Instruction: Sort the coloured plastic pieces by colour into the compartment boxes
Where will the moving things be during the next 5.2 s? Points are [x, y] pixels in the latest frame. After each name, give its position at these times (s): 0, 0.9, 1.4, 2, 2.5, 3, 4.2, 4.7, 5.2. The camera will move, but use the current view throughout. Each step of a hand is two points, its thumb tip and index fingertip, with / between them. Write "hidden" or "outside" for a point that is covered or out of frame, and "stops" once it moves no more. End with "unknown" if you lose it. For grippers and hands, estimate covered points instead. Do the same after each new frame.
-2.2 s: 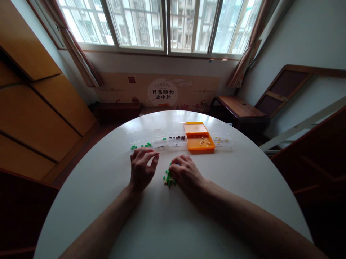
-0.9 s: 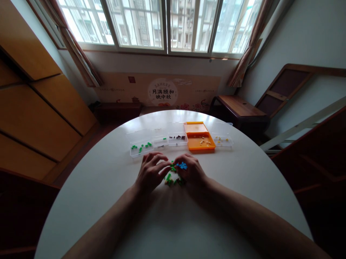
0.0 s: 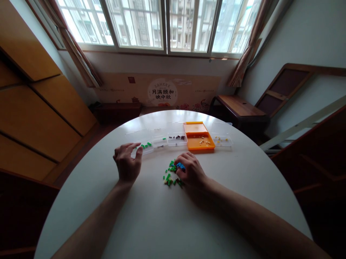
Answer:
small green plastic piece: hidden hidden hidden hidden [168, 171] [170, 163] [133, 148] hidden hidden
left hand: [140, 147]/[140, 145] [163, 164]/[164, 161] [165, 165]/[166, 165] [136, 146]/[134, 147] [151, 152]/[150, 152] [164, 164]/[164, 162] [136, 146]/[133, 144] [149, 151]/[149, 151] [153, 154]/[154, 154]
right hand: [179, 169]/[175, 167] [173, 164]/[172, 165] [174, 162]/[172, 164] [173, 171]/[170, 170] [171, 176]/[168, 176] [173, 165]/[172, 166] [178, 163]/[175, 161] [171, 173]/[166, 171] [171, 168]/[170, 170]

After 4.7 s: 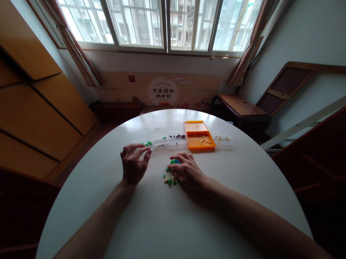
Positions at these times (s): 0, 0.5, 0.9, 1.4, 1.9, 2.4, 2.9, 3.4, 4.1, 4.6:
small green plastic piece: [168, 168] [170, 164] [171, 161] [170, 161] [157, 152] hidden hidden hidden hidden hidden
small green plastic piece: hidden hidden hidden hidden hidden hidden hidden [170, 165] [174, 159] [171, 162]
left hand: [150, 150]/[150, 150] [154, 154]/[155, 153] [169, 166]/[169, 164] [169, 165]/[170, 166] [155, 152]/[155, 152] [136, 144]/[133, 146] [157, 156]/[159, 156] [158, 158]/[161, 158] [160, 159]/[163, 159] [168, 164]/[168, 164]
right hand: [172, 172]/[167, 170] [172, 167]/[171, 170] [174, 161]/[172, 163] [171, 163]/[172, 166] [178, 158]/[176, 157] [181, 157]/[179, 156] [180, 166]/[175, 165] [170, 170]/[171, 174] [175, 157]/[174, 159] [171, 158]/[171, 162]

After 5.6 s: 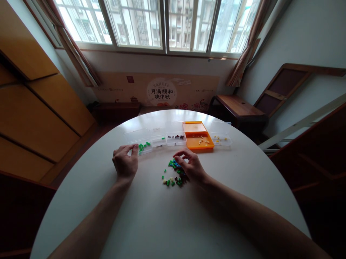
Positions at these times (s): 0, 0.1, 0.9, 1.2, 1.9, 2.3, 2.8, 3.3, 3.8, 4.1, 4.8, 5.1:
clear plastic box for green pieces: [141, 147] [140, 148] [143, 151] [143, 153] [141, 155] stops
small green plastic piece: hidden hidden hidden hidden [174, 163] [169, 164] [163, 161] hidden hidden hidden hidden hidden
small green plastic piece: [163, 139] [163, 139] [163, 139] [163, 139] [163, 139] [163, 139] [163, 139] [163, 139] [156, 138] [153, 141] [145, 145] [140, 148]
left hand: [137, 146]/[137, 146] [138, 146]/[138, 147] [150, 155]/[151, 153] [150, 153]/[152, 152] [159, 160]/[161, 160] [168, 166]/[168, 166] [161, 160]/[162, 162] [134, 147]/[134, 147] [122, 149]/[124, 149] stops
right hand: [176, 158]/[174, 159] [176, 157]/[175, 158] [181, 154]/[179, 154] [176, 167]/[175, 166] [178, 164]/[174, 165] [177, 164]/[174, 162] [172, 164]/[171, 163] [170, 158]/[168, 155] [159, 141]/[158, 141] [158, 139]/[156, 139] [156, 139]/[155, 140] [142, 146]/[141, 146]

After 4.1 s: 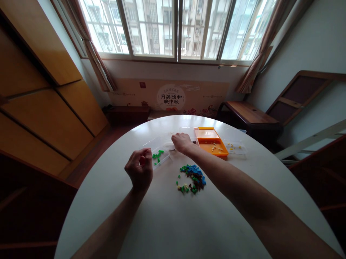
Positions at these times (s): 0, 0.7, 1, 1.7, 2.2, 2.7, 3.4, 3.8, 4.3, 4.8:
small green plastic piece: [172, 144] [164, 148] [160, 151] hidden hidden hidden hidden hidden hidden hidden
small tan plastic piece: hidden hidden hidden [183, 189] [188, 184] [195, 174] [208, 157] [225, 144] hidden hidden
left hand: [149, 152]/[150, 152] [152, 153]/[153, 154] [151, 153]/[152, 153] [178, 184]/[181, 184] [188, 185]/[188, 188] [197, 177]/[196, 178] [196, 178]/[193, 176] [191, 173]/[191, 173] [187, 185]/[194, 185] [196, 186]/[202, 185]
right hand: [177, 143]/[174, 143] [176, 142]/[173, 143] [163, 149]/[161, 149] [201, 168]/[197, 167] [202, 174]/[198, 174] [198, 177]/[192, 177] [209, 157]/[209, 158] [227, 144]/[224, 143] [220, 152]/[217, 152] [210, 166]/[206, 166]

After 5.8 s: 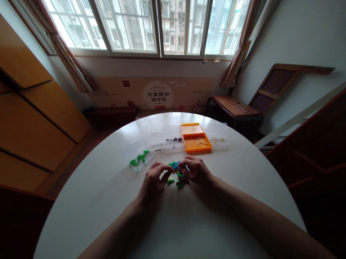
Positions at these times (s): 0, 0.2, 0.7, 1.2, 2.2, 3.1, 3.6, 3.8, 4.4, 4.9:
small brown plastic piece: [173, 170] [172, 170] [177, 163] [179, 144] hidden hidden hidden hidden hidden hidden
left hand: [170, 171]/[173, 172] [169, 172]/[170, 173] [165, 168]/[164, 167] [158, 165]/[158, 166] [167, 172]/[169, 171] [171, 174]/[173, 173] [175, 173]/[176, 168] [177, 173]/[178, 167] [179, 161]/[180, 163] [158, 140]/[158, 134]
right hand: [182, 169]/[178, 170] [178, 172]/[173, 171] [179, 163]/[178, 166] [181, 145]/[179, 146] [190, 166]/[184, 165] [185, 166]/[183, 165] [184, 167]/[182, 167] [183, 169]/[183, 169] [184, 163]/[183, 162] [186, 162]/[182, 160]

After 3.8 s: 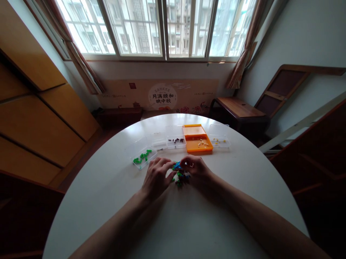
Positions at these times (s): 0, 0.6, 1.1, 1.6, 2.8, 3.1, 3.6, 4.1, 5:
small blue plastic piece: hidden hidden hidden hidden [173, 150] [159, 142] stops
left hand: [176, 171]/[176, 165] [178, 159]/[179, 161] [159, 139]/[159, 134] [170, 160]/[172, 161] [171, 152]/[171, 152] [158, 144]/[157, 143] [157, 143]/[155, 140] [171, 156]/[172, 155] [180, 158]/[180, 160]
right hand: [182, 167]/[181, 167] [183, 162]/[182, 161] [185, 161]/[181, 159] [187, 164]/[184, 163] [184, 159]/[183, 152] [183, 160]/[181, 154] [184, 160]/[181, 157] [188, 164]/[186, 165] [182, 157]/[182, 159]

